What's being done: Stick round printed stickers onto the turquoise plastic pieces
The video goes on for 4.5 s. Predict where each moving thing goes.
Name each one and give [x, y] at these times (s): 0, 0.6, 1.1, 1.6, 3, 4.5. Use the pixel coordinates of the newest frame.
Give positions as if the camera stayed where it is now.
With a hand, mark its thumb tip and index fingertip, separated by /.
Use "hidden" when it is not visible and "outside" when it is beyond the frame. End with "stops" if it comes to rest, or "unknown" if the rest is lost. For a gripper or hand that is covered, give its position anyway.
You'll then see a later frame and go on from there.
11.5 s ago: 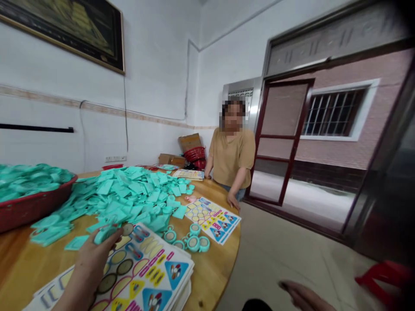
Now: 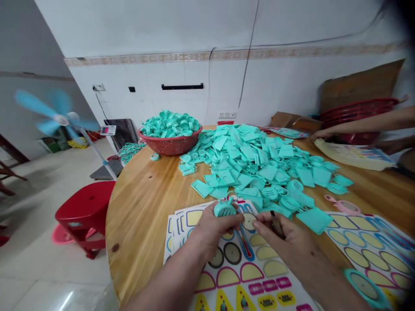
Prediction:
round turquoise plastic toy clock: [224, 210] [226, 212] [227, 213] [224, 212] [249, 227] [251, 223]
dark metal tweezers: [276, 225] [283, 224] [288, 227] [287, 227] [288, 227] [285, 231]
left hand: [244, 218]/[237, 211] [244, 213]/[241, 209] [250, 222]/[241, 210] [247, 219]/[237, 209] [244, 219]/[253, 210] [243, 217]/[252, 210]
right hand: [252, 221]/[254, 224] [262, 217]/[261, 220] [266, 218]/[263, 222] [262, 222]/[260, 224] [262, 221]/[264, 229] [260, 223]/[260, 228]

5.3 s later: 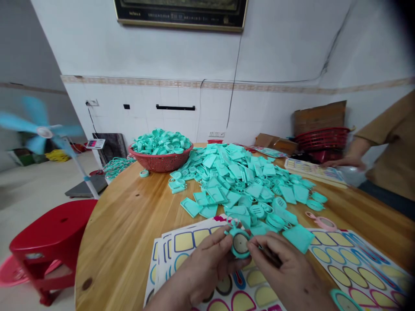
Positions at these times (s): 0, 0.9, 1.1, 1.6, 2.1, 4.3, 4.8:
round turquoise plastic toy clock: [240, 244] [240, 246] [239, 247] [235, 245] [326, 272] hidden hidden
round clock-face sticker: [241, 244] [242, 249] [240, 250] [236, 249] [326, 272] hidden hidden
dark metal tweezers: [268, 254] [268, 248] [262, 248] hidden hidden hidden [248, 231]
left hand: [232, 237]/[241, 229] [240, 243]/[248, 230] [246, 250]/[248, 226] [253, 262]/[238, 222] [220, 220]/[210, 204] [195, 207]/[195, 208] [217, 218]/[219, 208]
right hand: [249, 244]/[250, 254] [247, 244]/[249, 232] [244, 246]/[240, 234] [238, 248]/[237, 252] [332, 264]/[350, 290] [239, 186]/[241, 188] [231, 228]/[229, 226]

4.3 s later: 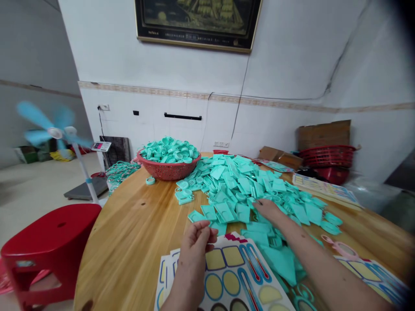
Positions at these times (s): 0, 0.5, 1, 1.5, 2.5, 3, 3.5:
round turquoise plastic toy clock: hidden [243, 255] [245, 279] [213, 239] [226, 256] stops
round clock-face sticker: [238, 307] [238, 307] [238, 307] [238, 307] [238, 307] [238, 307] outside
dark metal tweezers: hidden [272, 259] hidden hidden [263, 300] [264, 301] [262, 306]
left hand: [210, 224]/[208, 225] [239, 241]/[236, 228] [249, 256]/[259, 264] [209, 223]/[217, 231] [226, 236]/[229, 246] stops
right hand: [249, 201]/[252, 203] [253, 254]/[247, 250] [256, 251]/[249, 238] [258, 289]/[249, 288] [252, 299]/[253, 309] [253, 301]/[254, 310] [247, 306]/[253, 310]

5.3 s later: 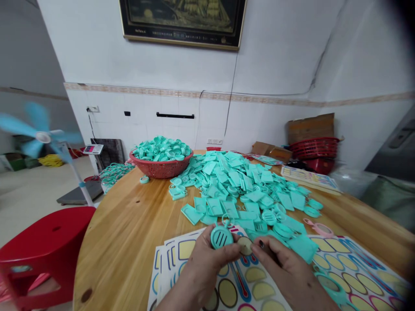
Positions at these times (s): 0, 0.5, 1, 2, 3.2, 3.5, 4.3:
round turquoise plastic toy clock: [221, 237] [233, 245] [235, 247] [235, 248] [245, 254] stops
round clock-face sticker: [245, 245] [256, 245] [257, 249] [258, 257] [247, 254] [249, 256] [247, 258]
dark metal tweezers: [271, 254] [280, 252] [286, 257] [284, 261] [276, 260] stops
left hand: [241, 245]/[235, 234] [233, 239]/[238, 232] [234, 240]/[240, 233] [236, 241]/[243, 234] [237, 243]/[245, 241] [239, 244]/[248, 244] [240, 246]/[247, 245]
right hand: [253, 244]/[254, 255] [262, 242]/[262, 251] [264, 249]/[263, 257] [265, 251]/[272, 268] [253, 250]/[255, 263] unknown

